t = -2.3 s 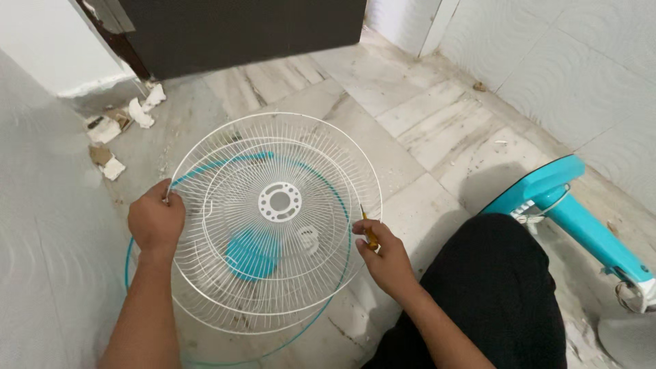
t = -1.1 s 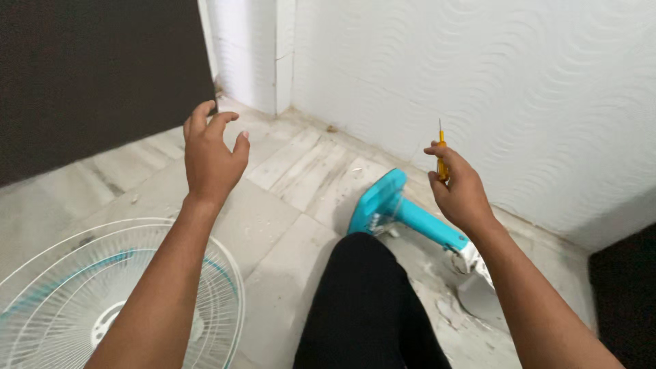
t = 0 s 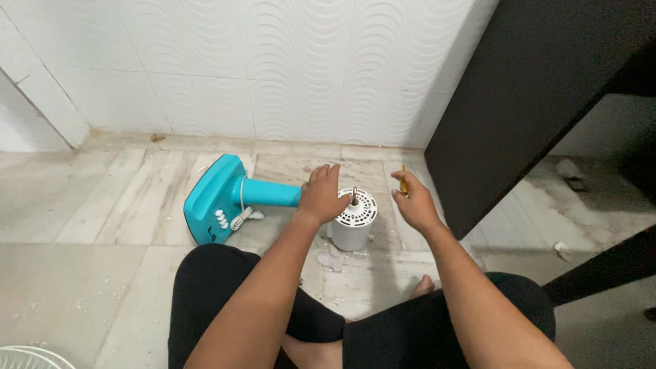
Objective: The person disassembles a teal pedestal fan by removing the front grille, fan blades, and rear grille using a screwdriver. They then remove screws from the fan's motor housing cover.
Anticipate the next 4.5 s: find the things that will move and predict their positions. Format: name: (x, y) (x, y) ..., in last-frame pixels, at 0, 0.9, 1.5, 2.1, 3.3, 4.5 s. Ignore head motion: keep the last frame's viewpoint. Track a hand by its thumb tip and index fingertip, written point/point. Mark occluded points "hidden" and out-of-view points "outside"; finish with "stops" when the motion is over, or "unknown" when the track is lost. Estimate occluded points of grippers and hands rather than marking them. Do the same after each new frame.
yellow-handled screwdriver: (404, 181) (376, 217) (375, 229) (373, 223) (391, 216) (361, 212)
teal fan body with base and motor: (264, 194) (268, 196) (268, 200) (260, 203) stops
left hand: (349, 197)/(335, 164) (351, 239)/(345, 212) (353, 244)/(347, 231) (359, 249)/(344, 225) (353, 246)/(320, 218) (227, 206)/(209, 186)
right hand: (393, 191)/(395, 176) (362, 234)/(365, 216) (359, 243)/(368, 226) (361, 237)/(366, 222) (382, 225)/(381, 210) (339, 236)/(352, 211)

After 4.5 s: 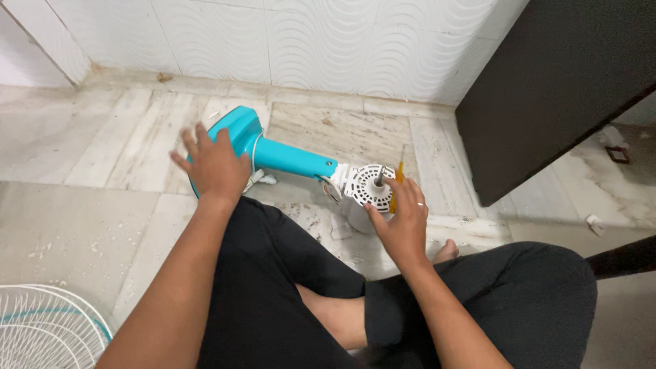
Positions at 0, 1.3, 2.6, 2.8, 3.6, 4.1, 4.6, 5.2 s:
yellow-handled screwdriver: (398, 182) (398, 184) (426, 192) (425, 190) hidden hidden (543, 108) (441, 34)
teal fan body with base and motor: (279, 157) (358, 159) (359, 168) (352, 164) (388, 157) (397, 160) (391, 182) (386, 177)
left hand: (243, 158)/(224, 133) (340, 208)/(304, 169) (330, 192)/(332, 187) (327, 192)/(331, 179) (359, 172)/(327, 140) (397, 94)/(362, 62) (413, 89)/(360, 83) (396, 94)/(369, 74)
right hand: (367, 207)/(387, 179) (380, 196)/(395, 166) (404, 201)/(404, 168) (405, 199)/(402, 168) (462, 175)/(430, 163) (475, 159)/(438, 156) (523, 100)/(530, 86) (428, 24)/(423, 24)

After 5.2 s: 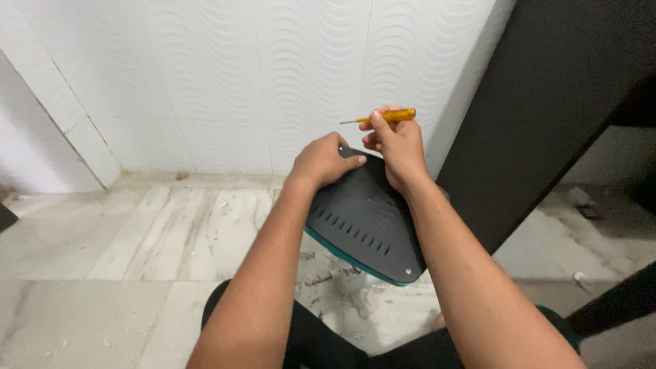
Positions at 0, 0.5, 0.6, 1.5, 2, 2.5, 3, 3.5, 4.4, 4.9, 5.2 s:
yellow-handled screwdriver: (385, 117) (380, 113) (378, 115) (371, 114) (374, 113) (370, 111) (370, 112) (369, 112) (370, 116) (365, 110) (370, 109)
left hand: (363, 160)/(342, 149) (351, 154)/(339, 136) (349, 153)/(340, 137) (335, 144)/(341, 136) (334, 144)/(339, 135) (332, 140)/(341, 135) (333, 142)/(342, 136) (333, 143)/(343, 137) (346, 141)/(347, 140) (332, 144)/(329, 122) (332, 146)/(331, 124)
right hand: (375, 112)/(373, 112) (371, 117)/(373, 109) (369, 119)/(372, 112) (362, 125)/(363, 115) (363, 124)/(366, 117) (359, 122)/(361, 113) (359, 125)/(362, 116) (357, 127)/(389, 79) (362, 119)/(382, 85) (359, 112)/(374, 75) (363, 112)/(381, 75)

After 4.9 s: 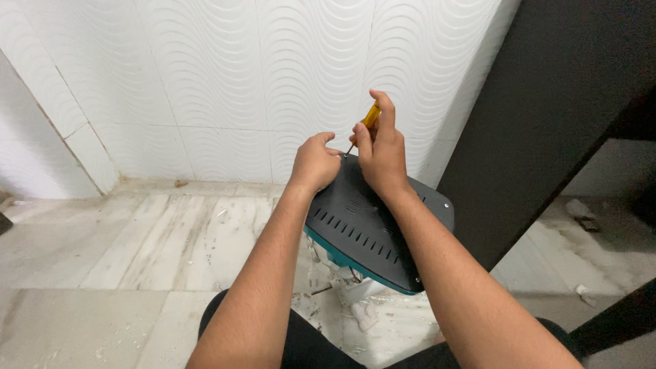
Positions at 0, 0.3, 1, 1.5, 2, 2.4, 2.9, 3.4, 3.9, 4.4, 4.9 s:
left hand: (334, 156)/(331, 133) (334, 157)/(333, 136) (338, 157)/(338, 136) (338, 158)/(339, 139) (338, 157)/(340, 137) (337, 158)/(341, 139) (339, 159)/(343, 142) (340, 159)/(346, 143) (340, 160)/(349, 151) (338, 160)/(344, 148) (339, 159)/(345, 148)
right hand: (361, 125)/(376, 88) (366, 124)/(383, 89) (354, 135)/(384, 85) (362, 132)/(394, 85) (351, 138)/(380, 89) (357, 135)/(387, 88) (363, 136)/(390, 89) (355, 138)/(379, 94) (360, 135)/(387, 92) (363, 136)/(387, 91) (358, 137)/(386, 89)

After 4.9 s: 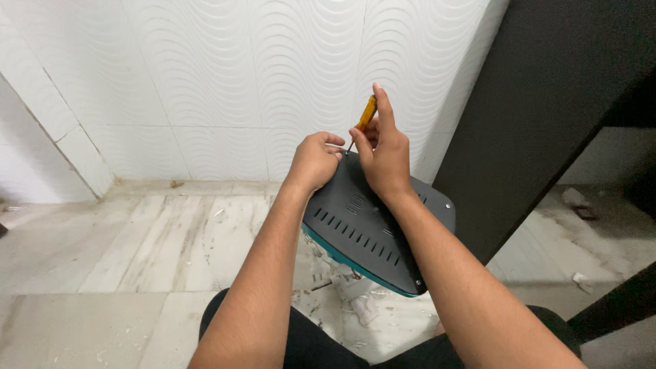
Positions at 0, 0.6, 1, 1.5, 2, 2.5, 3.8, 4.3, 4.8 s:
right hand: (354, 132)/(382, 83) (354, 134)/(381, 86) (359, 133)/(385, 85) (358, 130)/(384, 88) (369, 131)/(390, 86) (371, 128)/(396, 89) (366, 132)/(395, 87) (364, 132)/(389, 88) (369, 129)/(390, 88)

